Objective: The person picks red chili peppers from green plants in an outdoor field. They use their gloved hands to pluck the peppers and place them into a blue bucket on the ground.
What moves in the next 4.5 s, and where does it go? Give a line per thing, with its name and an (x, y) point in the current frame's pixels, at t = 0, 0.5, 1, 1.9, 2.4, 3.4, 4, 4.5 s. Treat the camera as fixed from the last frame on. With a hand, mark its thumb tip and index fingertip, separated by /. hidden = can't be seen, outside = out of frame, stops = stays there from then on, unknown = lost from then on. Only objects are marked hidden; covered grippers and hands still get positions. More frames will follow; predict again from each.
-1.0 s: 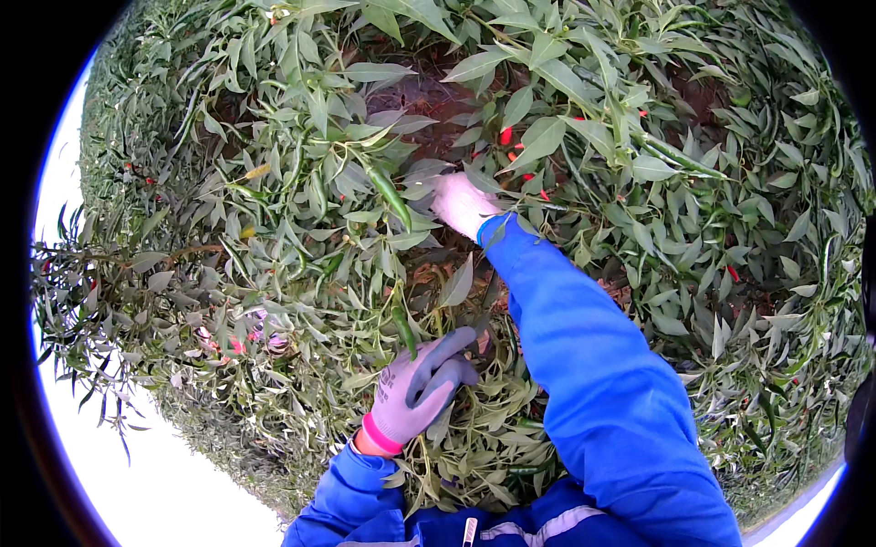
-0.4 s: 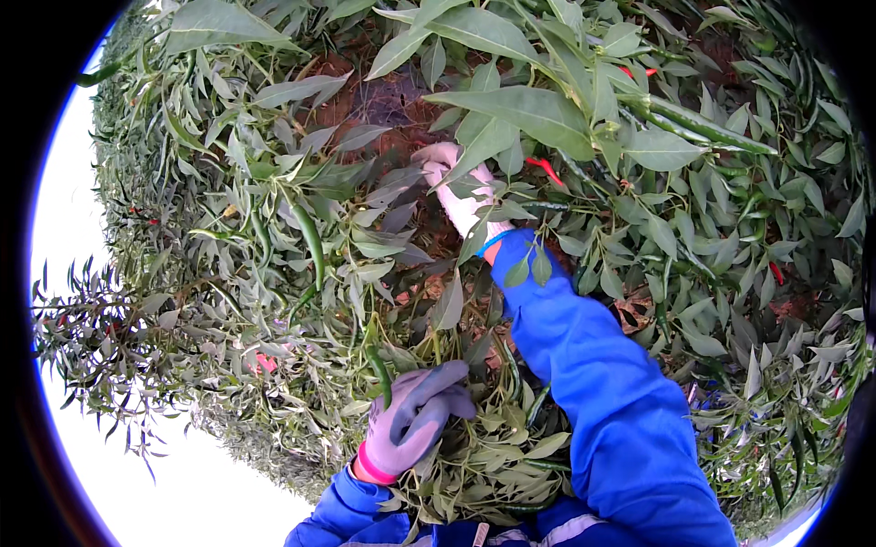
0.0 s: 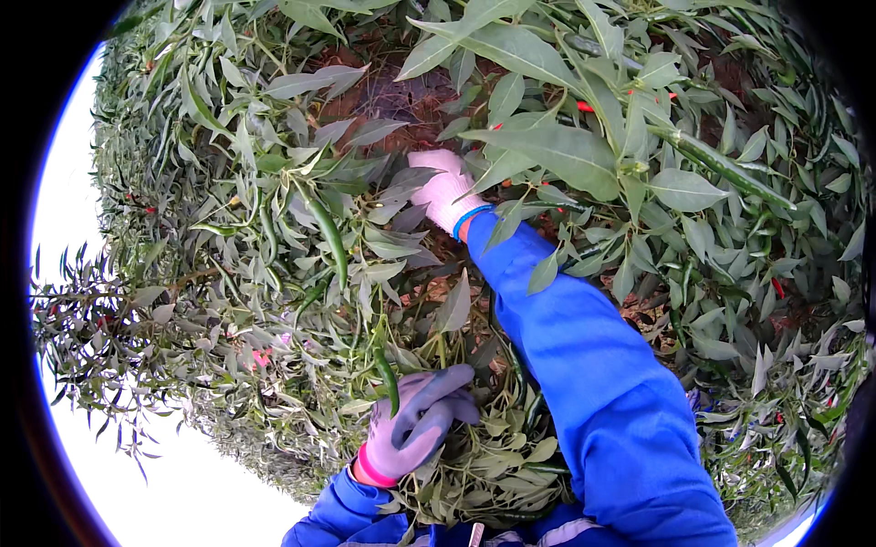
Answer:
handful of red chili peppers: hidden hidden (562, 198) (548, 195) (555, 183) (574, 151) (529, 163) (494, 186)
leafy chili plant branch: (490, 462) (504, 456) (502, 462) (515, 466) (504, 470) (507, 471) (509, 465) (498, 468)
left hand: (444, 416)/(463, 367) (457, 412)/(476, 363) (465, 407)/(479, 359) (466, 406)/(481, 358) (468, 405)/(482, 359) (465, 405)/(481, 363) stops
right hand: (410, 188)/(405, 176) (433, 236)/(432, 238) (546, 195)/(540, 200) (540, 189)/(538, 196) (578, 194)/(566, 184) (555, 101)/(542, 118) (494, 123)/(500, 140) (487, 197)/(493, 189)

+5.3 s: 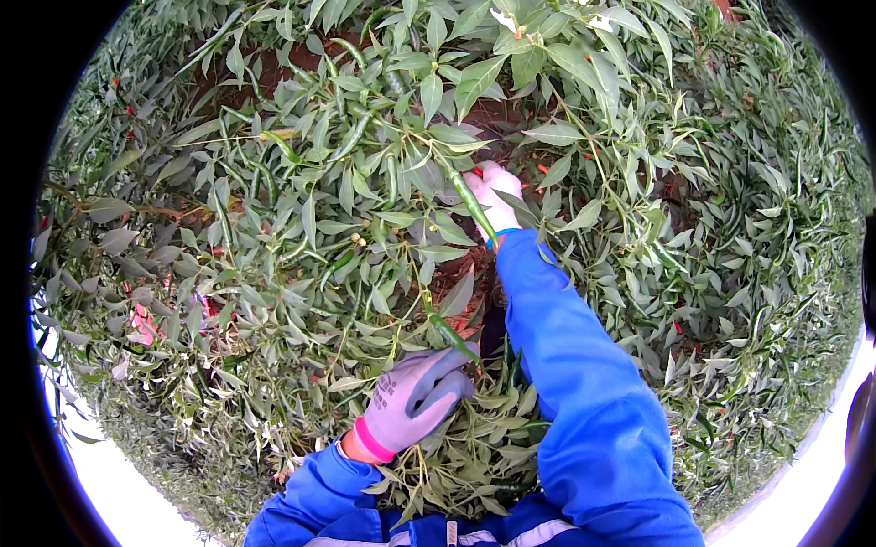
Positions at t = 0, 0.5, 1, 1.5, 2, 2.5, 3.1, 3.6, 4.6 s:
handful of red chili peppers: (476, 174) (480, 260) (573, 208) (556, 177) (543, 220) (525, 273) (512, 270) (491, 306) (524, 302)
leafy chili plant branch: (468, 449) (473, 449) (488, 451) (497, 448) (496, 429) stops
left hand: (456, 384)/(469, 349) (462, 384)/(472, 350) (477, 382)/(486, 341) (491, 370)/(493, 310) (481, 217)/(498, 195) (421, 235)/(427, 227) (449, 266)/(449, 251) (444, 278)/(445, 264) (428, 269)/(433, 258)
right hand: (466, 177)/(473, 178) (471, 229)/(462, 239) (584, 185)/(585, 186) (554, 144)/(546, 144) (514, 243)/(514, 234) (534, 272)/(525, 264) (486, 269)/(479, 262) (483, 283)/(467, 274) (521, 284)/(518, 274)

